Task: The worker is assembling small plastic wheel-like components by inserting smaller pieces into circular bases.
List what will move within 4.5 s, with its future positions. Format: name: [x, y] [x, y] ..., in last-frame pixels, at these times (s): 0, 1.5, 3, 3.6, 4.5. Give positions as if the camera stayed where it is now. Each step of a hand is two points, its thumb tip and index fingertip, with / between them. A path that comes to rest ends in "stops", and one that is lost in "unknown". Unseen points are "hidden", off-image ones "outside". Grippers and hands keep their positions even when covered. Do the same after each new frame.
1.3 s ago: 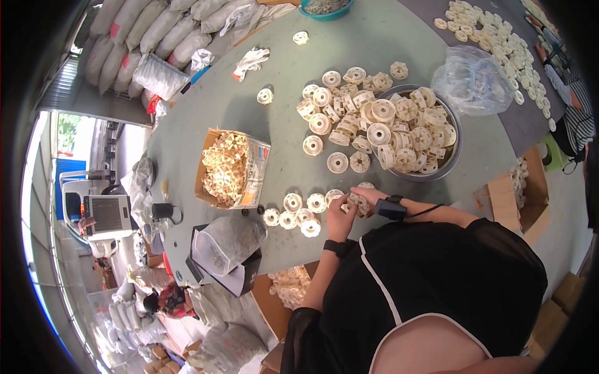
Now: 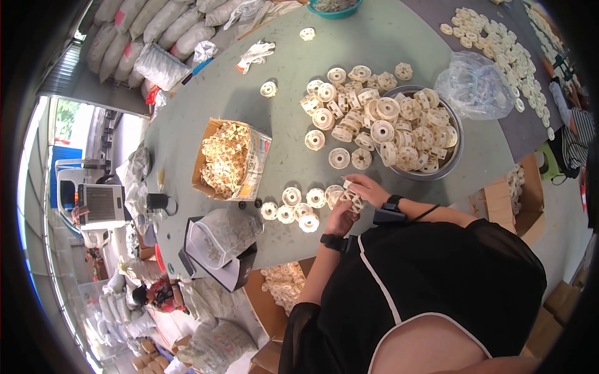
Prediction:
cream plastic wheel: [351, 201] [341, 206] [344, 208] [349, 215] [342, 212]
left hand: [348, 200]/[353, 194] [322, 202]/[334, 197] [345, 206]/[336, 203] [342, 217]/[338, 218] [190, 261]/[191, 255]
right hand: [352, 186]/[345, 179] [341, 193]/[338, 197] [337, 194]/[332, 199] [337, 205]/[335, 205] [348, 189]/[345, 202]

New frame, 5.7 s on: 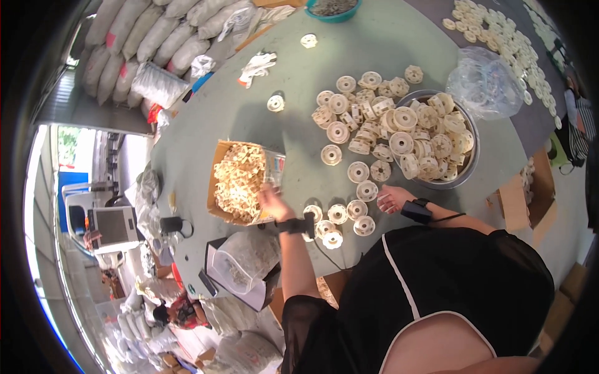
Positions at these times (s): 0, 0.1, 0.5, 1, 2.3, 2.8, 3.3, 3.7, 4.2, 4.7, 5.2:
cream plastic wheel: [331, 154] [331, 154] [329, 143] [338, 186] [382, 213] [381, 219] [380, 212] [375, 217] [383, 214] [376, 217] [372, 215]
left hand: [268, 185]/[269, 184] [319, 173]/[315, 168] [340, 164]/[331, 146] [335, 189]/[336, 189] [386, 219]/[377, 211] [381, 223]/[373, 208] [379, 216]/[370, 209] [374, 218]/[374, 209] [373, 224]/[374, 217] [330, 235]/[324, 230] [255, 234]/[248, 232]
right hand: [384, 185]/[377, 196] [383, 183]/[377, 194] [387, 176]/[383, 185] [379, 186]/[375, 189] [384, 198]/[377, 206] [380, 205]/[374, 217] [381, 199]/[374, 205] [378, 202]/[375, 196] [380, 201]/[376, 203] [379, 203]/[369, 211] [375, 213]/[378, 221]

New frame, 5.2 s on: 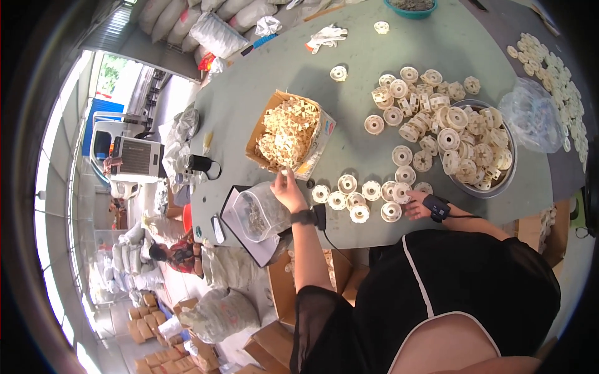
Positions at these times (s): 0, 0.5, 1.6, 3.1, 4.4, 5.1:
cream plastic wheel: [373, 124] [373, 124] [386, 153] [436, 211] [428, 214] [430, 216]
left hand: [290, 172]/[284, 170] [302, 140]/[285, 134] [390, 166]/[386, 164] [435, 213]/[431, 210] [352, 220]/[354, 215] [266, 219]/[257, 218]
right hand: [406, 191]/[405, 201] [419, 182]/[416, 192] [433, 191]/[430, 194] [440, 194]/[425, 204] [432, 196]/[417, 203] [432, 200]/[418, 206]

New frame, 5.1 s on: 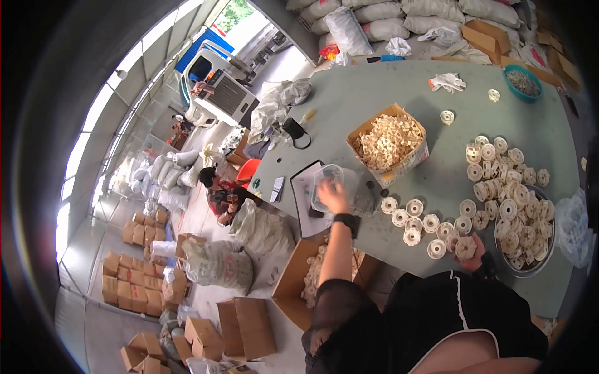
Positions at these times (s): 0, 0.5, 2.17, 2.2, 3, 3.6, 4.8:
cream plastic wheel: [465, 247] [463, 247] [455, 222] [455, 222] hidden hidden hidden
cream plastic wheel: [480, 220] [480, 220] [480, 220] [480, 220] [470, 211] [469, 239] [472, 250]
left hand: [339, 183]/[331, 179] [466, 256]/[467, 234] [388, 129]/[383, 129] [391, 130]/[382, 130] [473, 208]/[474, 194] [469, 234]/[469, 224] [467, 253]/[470, 244]
right hand: [474, 232]/[461, 231] [464, 237]/[452, 240] [469, 213]/[465, 215] [470, 213]/[466, 215] [475, 211]/[470, 216] [477, 231]/[466, 231] [478, 237]/[461, 244]

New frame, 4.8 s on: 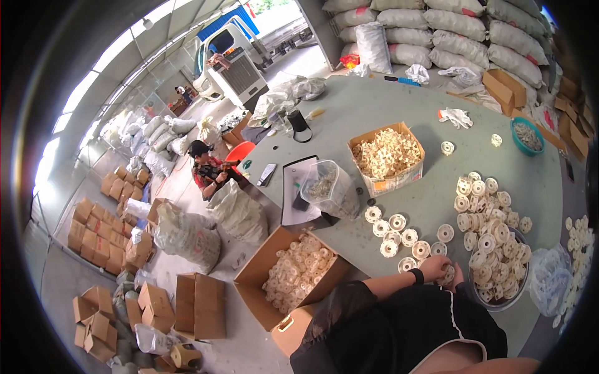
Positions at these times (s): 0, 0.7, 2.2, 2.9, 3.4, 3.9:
cream plastic wheel: [446, 274] [449, 267] [453, 263] [453, 263] [446, 255] [452, 247]
left hand: [444, 270]/[449, 263] [447, 264]/[454, 253] [438, 243]/[442, 238] [433, 240]/[441, 241] [431, 229]/[433, 229] [441, 228]/[441, 220]
right hand: [456, 261]/[438, 263] [454, 259]/[449, 257] [466, 253]/[454, 251] [466, 254]/[452, 250] [456, 243]/[445, 239] [464, 238]/[451, 233]

